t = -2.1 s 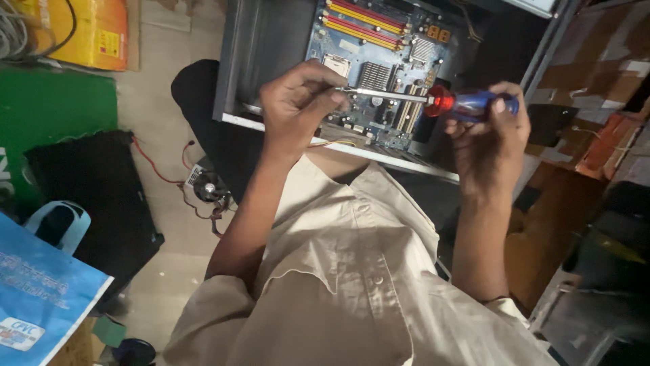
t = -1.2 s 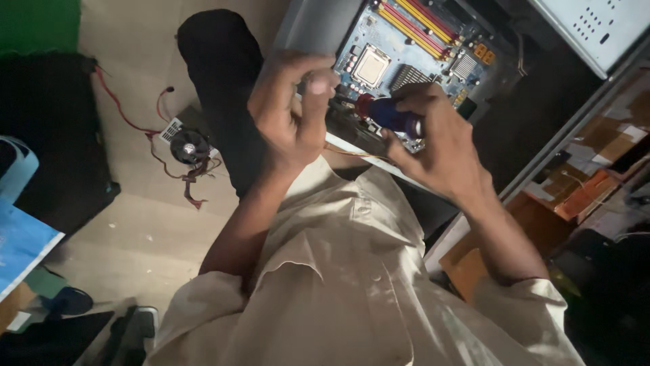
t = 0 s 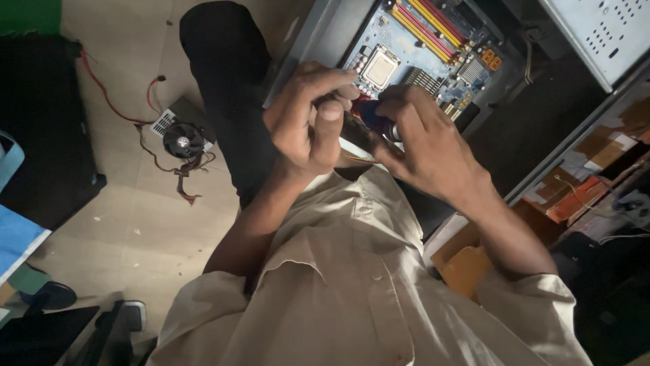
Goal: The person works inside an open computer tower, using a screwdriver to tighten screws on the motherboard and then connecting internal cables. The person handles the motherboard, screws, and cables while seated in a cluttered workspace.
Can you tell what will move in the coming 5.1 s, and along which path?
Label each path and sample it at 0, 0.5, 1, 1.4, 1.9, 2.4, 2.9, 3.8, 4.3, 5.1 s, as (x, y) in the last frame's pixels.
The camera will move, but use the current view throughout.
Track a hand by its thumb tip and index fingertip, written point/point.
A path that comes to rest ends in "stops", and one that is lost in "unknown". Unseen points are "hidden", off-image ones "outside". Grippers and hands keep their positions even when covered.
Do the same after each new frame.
screwdriver with blue and red handle: (370, 112) (361, 119) (358, 129) (358, 120) (360, 123) (359, 125) (364, 122) stops
left hand: (334, 101)/(348, 72) (339, 94)/(351, 68) (338, 137)/(355, 99) (346, 125)/(362, 94) (351, 126)/(363, 99) (358, 127)/(365, 96) (358, 129)/(364, 100) (358, 132)/(366, 106) (360, 132)/(370, 103) (361, 132)/(371, 100)
right hand: (373, 142)/(386, 110) (370, 153)/(369, 126) (356, 154)/(376, 123) (353, 141)/(374, 111) (352, 148)/(373, 117) (374, 162)/(378, 123) (374, 166)/(374, 128) (380, 171)/(372, 131) (374, 154)/(381, 125) (364, 154)/(382, 128)

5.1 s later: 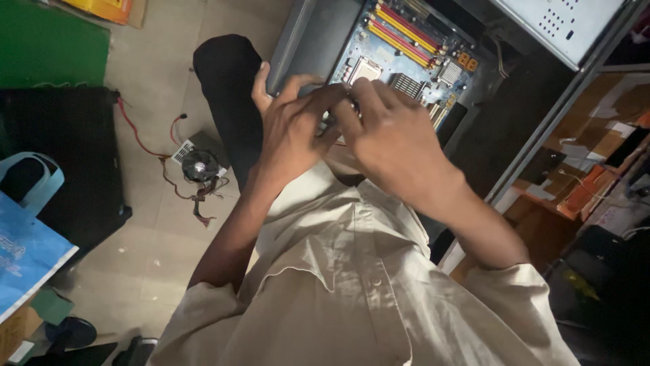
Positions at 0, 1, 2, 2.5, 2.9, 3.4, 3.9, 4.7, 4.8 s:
screwdriver with blue and red handle: (340, 108) (338, 107) (340, 107) (342, 104) (341, 104) (336, 108) (344, 111) (485, 140) (614, 197)
left hand: (339, 122)/(343, 89) (334, 122)/(341, 84) (337, 122)/(340, 91) (337, 121)/(343, 85) (334, 120)/(342, 86) (337, 123)/(343, 97) (340, 121)/(341, 89) (358, 126)/(354, 69) (357, 119)/(353, 70)
right hand: (338, 136)/(350, 109) (325, 125)/(348, 97) (341, 139)/(342, 102) (336, 119)/(356, 100) (335, 126)/(347, 96) (337, 131)/(337, 104) (346, 129)/(346, 91) (465, 162)/(515, 141) (593, 215)/(638, 209)

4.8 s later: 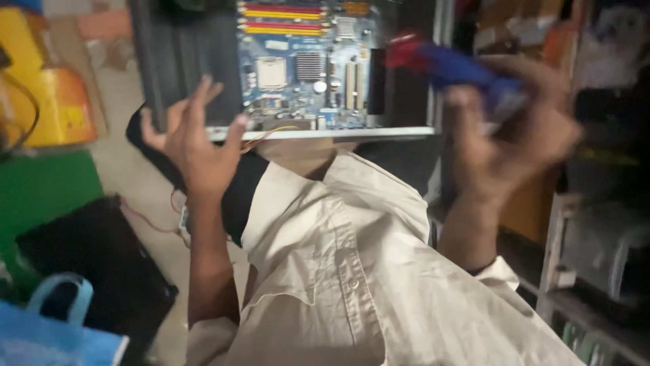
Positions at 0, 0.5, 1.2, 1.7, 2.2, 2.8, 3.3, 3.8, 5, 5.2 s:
screwdriver with blue and red handle: (437, 63) (635, 185) (592, 165) (583, 176) stops
bundle of thin multicolored wires: outside outside outside outside (377, 4) (383, 10) (350, 7) (328, 5) outside outside
gray cable with connector: hidden hidden hidden hidden hidden hidden (363, 12) (368, 19) outside outside
left hand: (245, 117)/(205, 80) (233, 112)/(212, 88) (225, 121)/(209, 98) (224, 123)/(212, 105) (219, 131)/(209, 113) (218, 130)/(211, 114) outside outside outside (325, 0)/outside
right hand: (457, 89)/(502, 58) (636, 173)/(633, 179) (584, 161)/(617, 155) (537, 74)/(549, 63) (374, 9)/(371, 4) outside/(374, 17) (350, 9)/(346, 8) (380, 36)/(374, 30) outside (412, 1)/outside

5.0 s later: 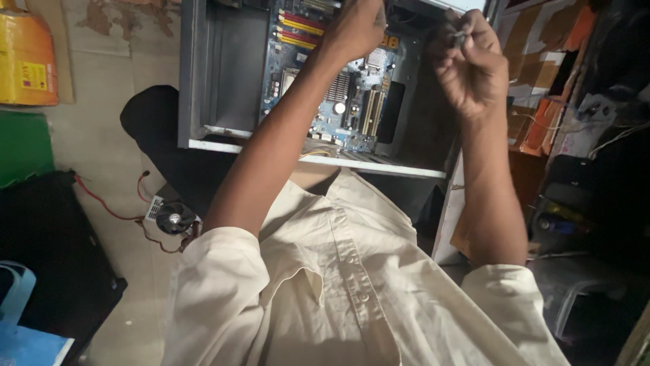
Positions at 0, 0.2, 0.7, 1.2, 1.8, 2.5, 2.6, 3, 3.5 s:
gray cable with connector: (457, 30) (463, 21) (468, 23) (417, 38) (410, 40) stops
left hand: (375, 20)/(378, 13) (371, 24)/(376, 20) (373, 24)/(376, 19) (372, 25)/(375, 21) (380, 22)/(381, 17) (379, 22)/(379, 22) (379, 25)/(377, 27) (381, 23)/(380, 22) (381, 22)/(381, 22)
right hand: (467, 41)/(468, 37) (480, 52)/(485, 35) (481, 48)/(481, 36) (402, 72)/(402, 71) (394, 71)/(396, 64) (395, 72)/(408, 65) (395, 72)/(409, 65) (395, 70)/(411, 63) (400, 69)/(412, 69)

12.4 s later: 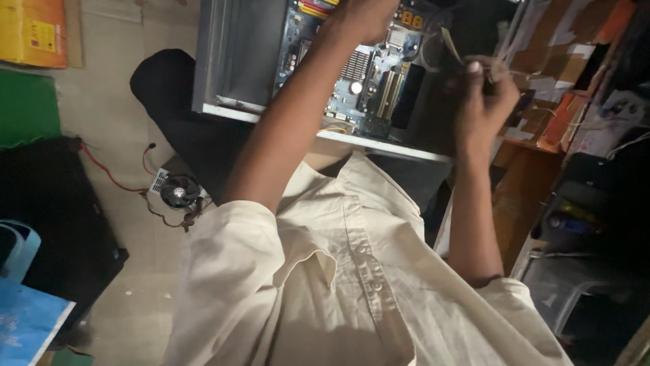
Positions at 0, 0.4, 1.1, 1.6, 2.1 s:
bundle of thin multicolored wires: (394, 20) (407, 23) (386, 22) (386, 11) outside
gray cable with connector: (455, 51) (462, 45) (470, 20) (427, 26) (415, 16)
left hand: (379, 20)/(388, 9) (388, 35)/(409, 15) outside/(407, 11) unknown
right hand: (473, 61)/(466, 62) (467, 51)/(459, 52) (477, 44)/(469, 37) (434, 13)/(435, 11) outside

